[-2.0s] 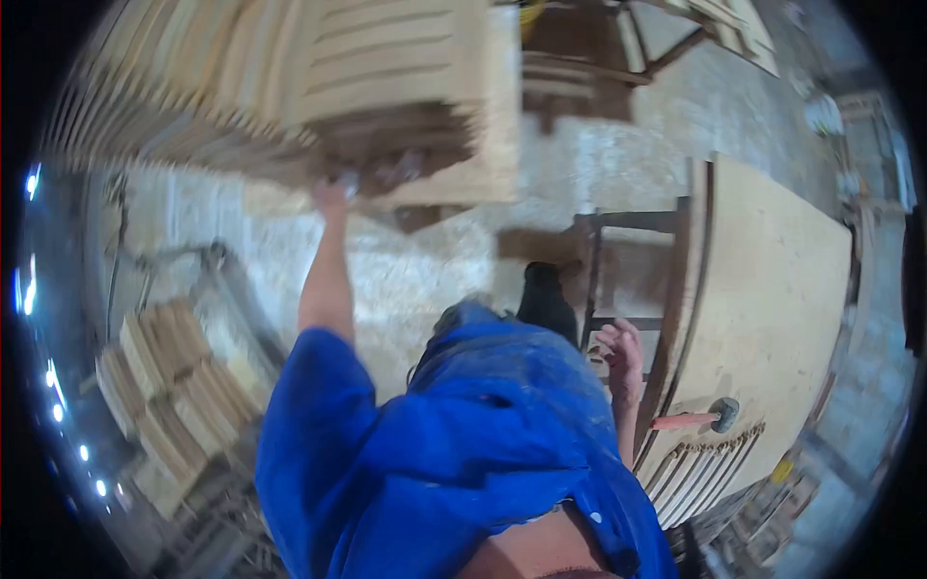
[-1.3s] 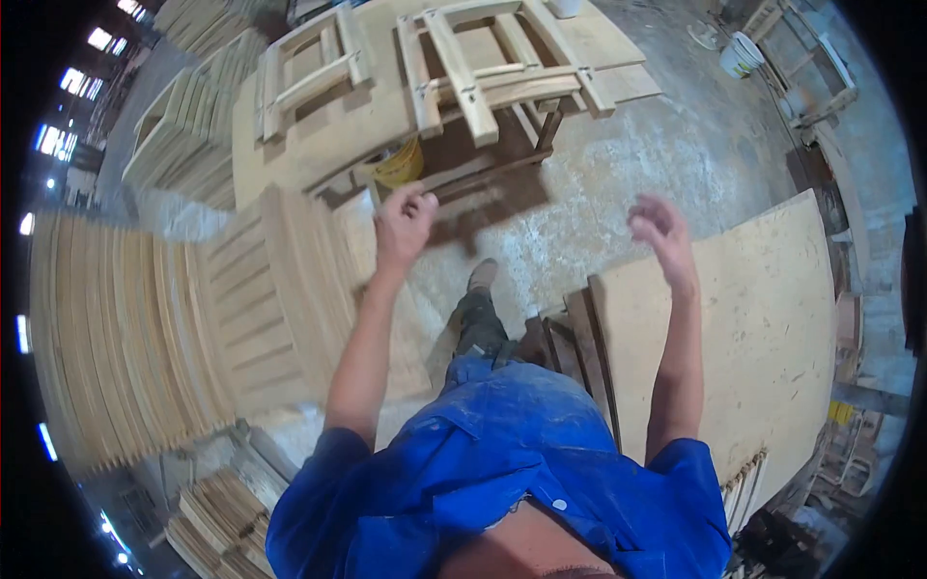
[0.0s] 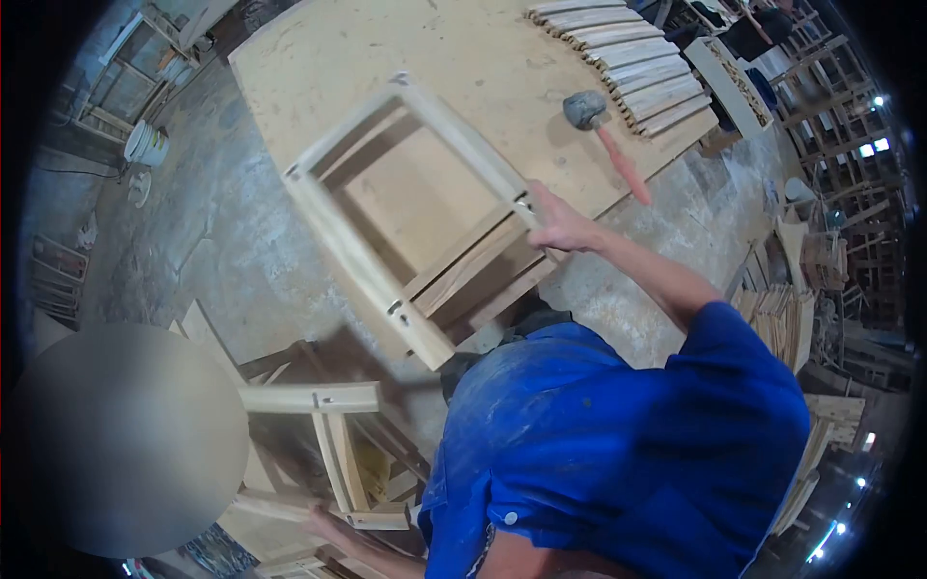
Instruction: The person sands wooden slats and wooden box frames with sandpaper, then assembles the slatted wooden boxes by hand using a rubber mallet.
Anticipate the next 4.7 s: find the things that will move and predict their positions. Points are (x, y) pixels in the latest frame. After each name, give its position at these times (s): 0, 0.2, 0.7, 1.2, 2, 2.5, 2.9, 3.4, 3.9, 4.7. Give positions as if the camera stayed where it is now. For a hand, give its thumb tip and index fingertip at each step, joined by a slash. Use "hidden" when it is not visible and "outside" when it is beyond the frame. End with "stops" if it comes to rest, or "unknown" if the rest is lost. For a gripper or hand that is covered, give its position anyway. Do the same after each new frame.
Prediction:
wooden side frame: (413, 217) (507, 174) (533, 152) stops
wooden side frame: (297, 452) (332, 350) (411, 243) stops
short slatted wooden panel: (514, 564) (514, 564) (514, 564) (514, 564) (514, 564) (511, 568) (543, 567) (459, 574) (319, 78) (309, 103)
left hand: (314, 500)/(303, 505) (324, 414)/(299, 411) (384, 285)/(350, 274) (500, 538)/outside (559, 560)/outside (587, 537)/(575, 570) (621, 533)/(614, 550) outside (138, 138)/(57, 212) (190, 116)/(187, 137)
right hand: (530, 241)/(521, 182) (597, 210)/(595, 165) (614, 177)/(613, 140) (611, 172)/(597, 138) (523, 281)/(494, 267) (534, 341)/(502, 337) (580, 295)/(546, 288) (577, 383)/(515, 379) outside (371, 10)/outside

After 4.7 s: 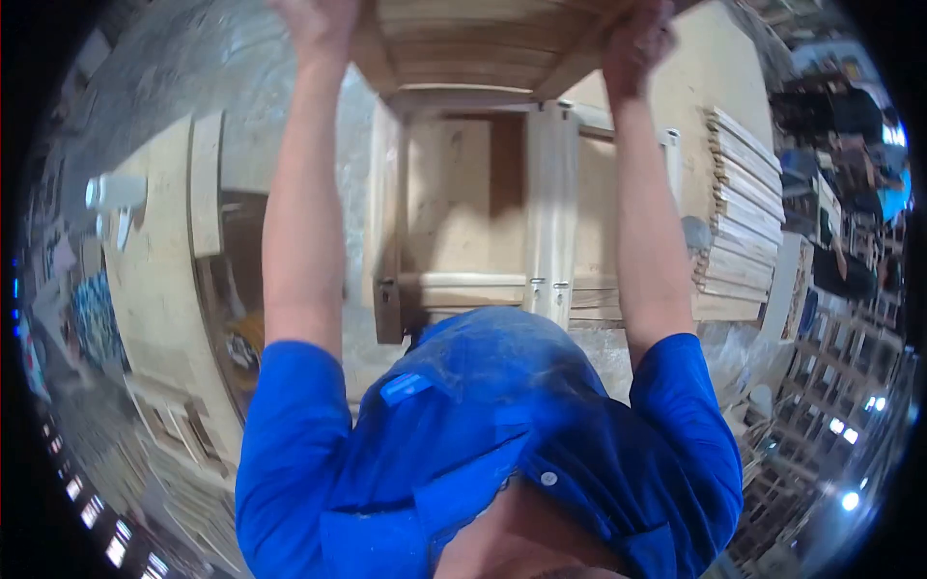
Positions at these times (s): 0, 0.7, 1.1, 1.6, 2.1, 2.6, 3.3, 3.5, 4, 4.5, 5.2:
short slatted wooden panel: (485, 36) outside outside outside outside outside (516, 20) stops
red-handled rubber mallet: (694, 246) (686, 261) (715, 266) hidden (750, 225) (650, 230) (621, 249) stops
curved wooden rail: hidden hidden hidden hidden hidden hidden (731, 286) (731, 286) (707, 318) (744, 267) (322, 47)
curved wooden rail: hidden hidden hidden hidden hidden hidden (734, 298) (734, 298) (726, 341) (716, 356) (724, 346)
left hand: outside outside outside outside outside outside (517, 301)/(498, 264) (640, 324)/(642, 289) (718, 349)/(707, 346) (700, 365)/(696, 345) (372, 86)/(352, 84)
right hand: (620, 7)/(636, 1) (686, 257)/(691, 266) (700, 272)/(716, 255) unknown

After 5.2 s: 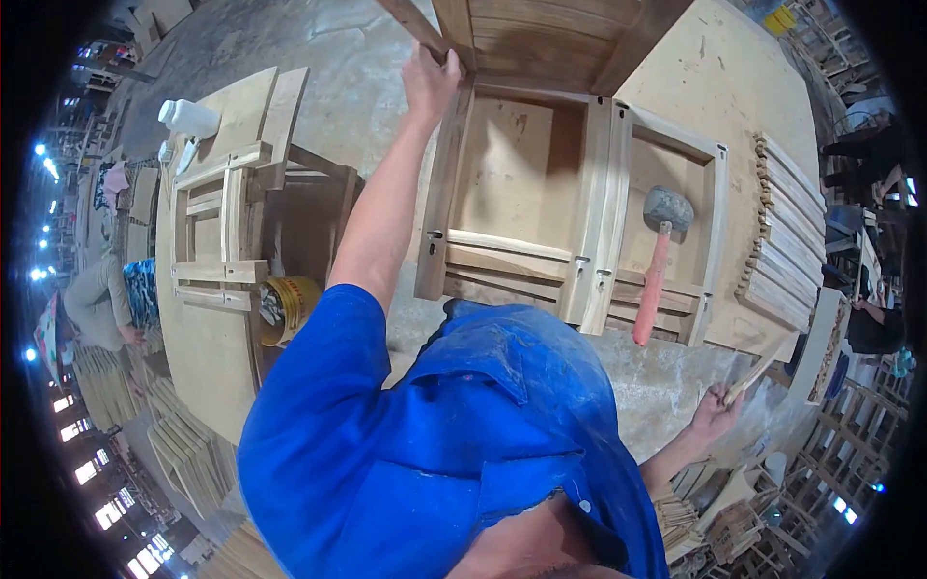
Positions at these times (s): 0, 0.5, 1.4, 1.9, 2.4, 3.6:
curved wooden rail: (413, 22) (453, 25) (451, 11) hidden hidden hidden
curved wooden rail: (756, 373) (775, 211) (694, 35) hidden hidden hidden
right hand: (738, 394)/(739, 379) (648, 117)/(654, 113) (603, 88)/(615, 90) unknown

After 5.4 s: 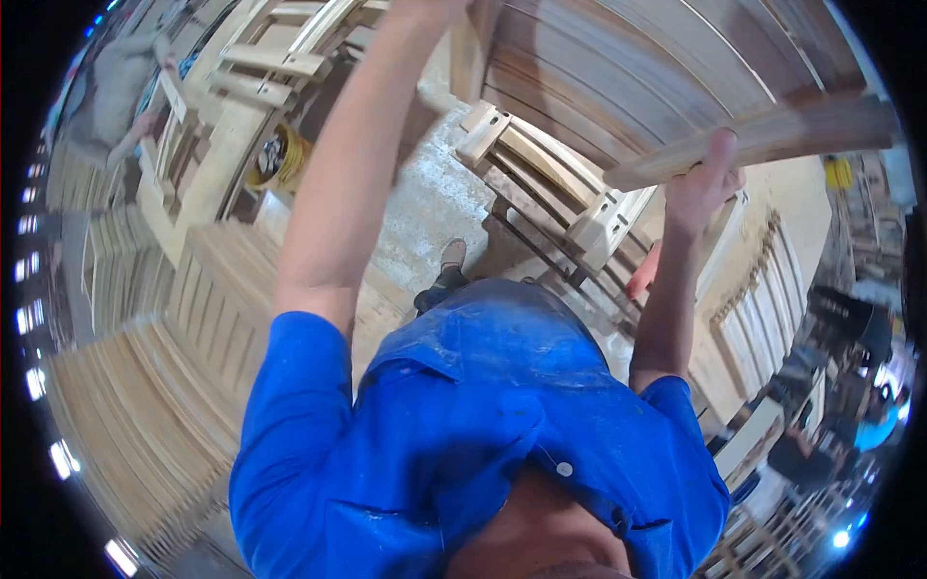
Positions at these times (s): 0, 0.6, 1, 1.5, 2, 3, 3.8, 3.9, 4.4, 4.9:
long slatted wooden panel: (652, 80) (659, 130) (641, 119) (647, 85) (629, 104) (671, 102) stops
red-handled rubber mallet: (647, 268) (654, 272) (659, 274) (841, 504) (883, 403) (684, 261) (689, 271) stops
curved wooden rail: hidden hidden hidden hidden hidden (750, 366) (711, 395) (693, 389) (679, 114) (505, 4)
curved wooden rail: hidden hidden hidden hidden hidden (742, 373) (726, 421) (712, 424) (697, 405) (745, 376)
right hand: (723, 127)/(705, 133) (715, 213)/(703, 186) (669, 228)/(682, 231) unknown

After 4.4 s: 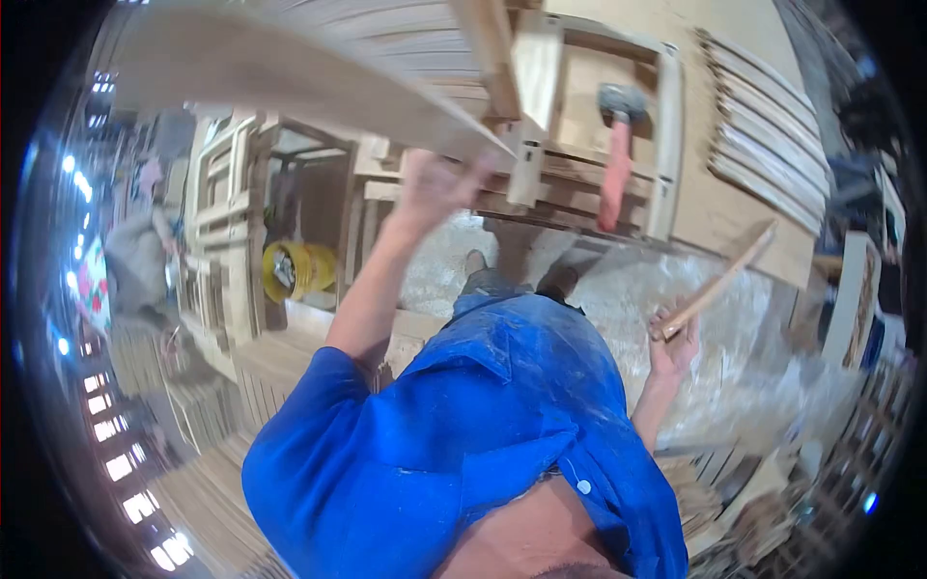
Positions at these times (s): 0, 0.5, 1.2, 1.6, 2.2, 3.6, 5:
wooden side frame: (608, 130) (608, 130) (608, 130) (608, 130) (608, 130) (610, 117) outside
red-handled rubber mallet: (618, 145) (618, 145) (618, 145) (618, 145) (618, 145) (703, 147) (646, 119)
curved wooden rail: (319, 80) (286, 88) (345, 91) (299, 95) (257, 78) (308, 68) (308, 68)
curved wooden rail: (717, 287) (707, 215) (568, 62) (548, 36) (426, 38) (470, 34) (470, 34)
left hand: (490, 161)/(481, 148) (352, 104)/(342, 104) (360, 100)/(345, 98) (299, 78)/(266, 76) outside/(245, 22) (635, 194)/(633, 140) outside
right hand: (697, 313)/(682, 299) (618, 194)/(641, 177) (484, 110)/(497, 117) (492, 88)/(516, 86) outside (698, 213)/(716, 175) unknown

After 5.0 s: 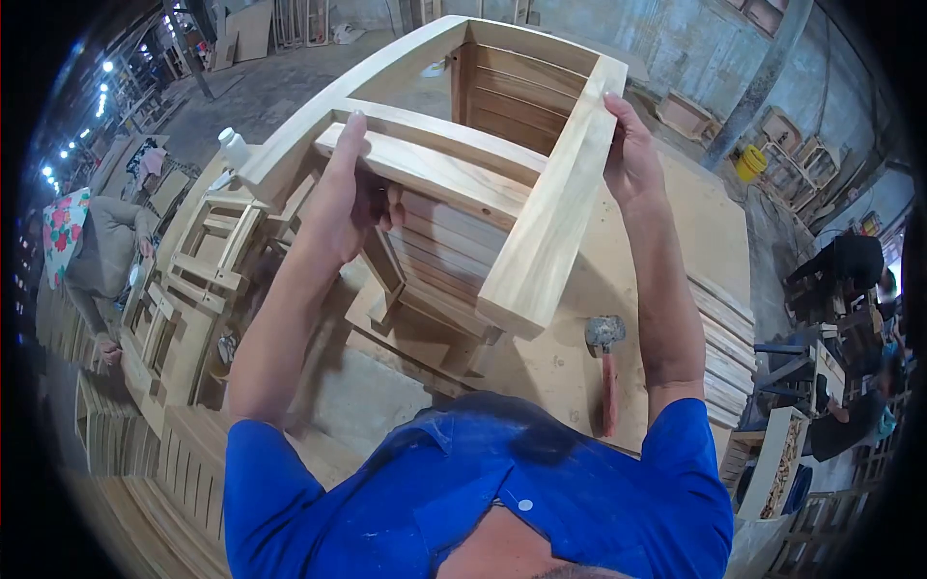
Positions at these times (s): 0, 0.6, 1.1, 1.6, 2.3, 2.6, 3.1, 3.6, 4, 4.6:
wooden side frame: (449, 130) (469, 187) (403, 169) (433, 191) (469, 219) (474, 161) (554, 171) (586, 169) (588, 199) (556, 194)
short slatted wooden panel: (519, 94) (519, 94) (519, 94) (519, 94) (519, 94) (519, 94) (519, 94) (519, 94) (519, 94) (509, 122)
long slatted wooden panel: (442, 253) (442, 253) (442, 253) (442, 253) (442, 253) (442, 253) (442, 253) (442, 253) (442, 253) (464, 257)
red-handled rubber mallet: (607, 365) (607, 365) (607, 357) (635, 305) (699, 125) (684, 81) outside (446, 10) outside (643, 42)
left hand: (358, 114)/(399, 162) (597, 66)/(598, 36) (595, 65)/(594, 62) unknown
right hand: (610, 94)/(589, 103) (609, 280)/(606, 282) (601, 395)/(613, 385) unknown

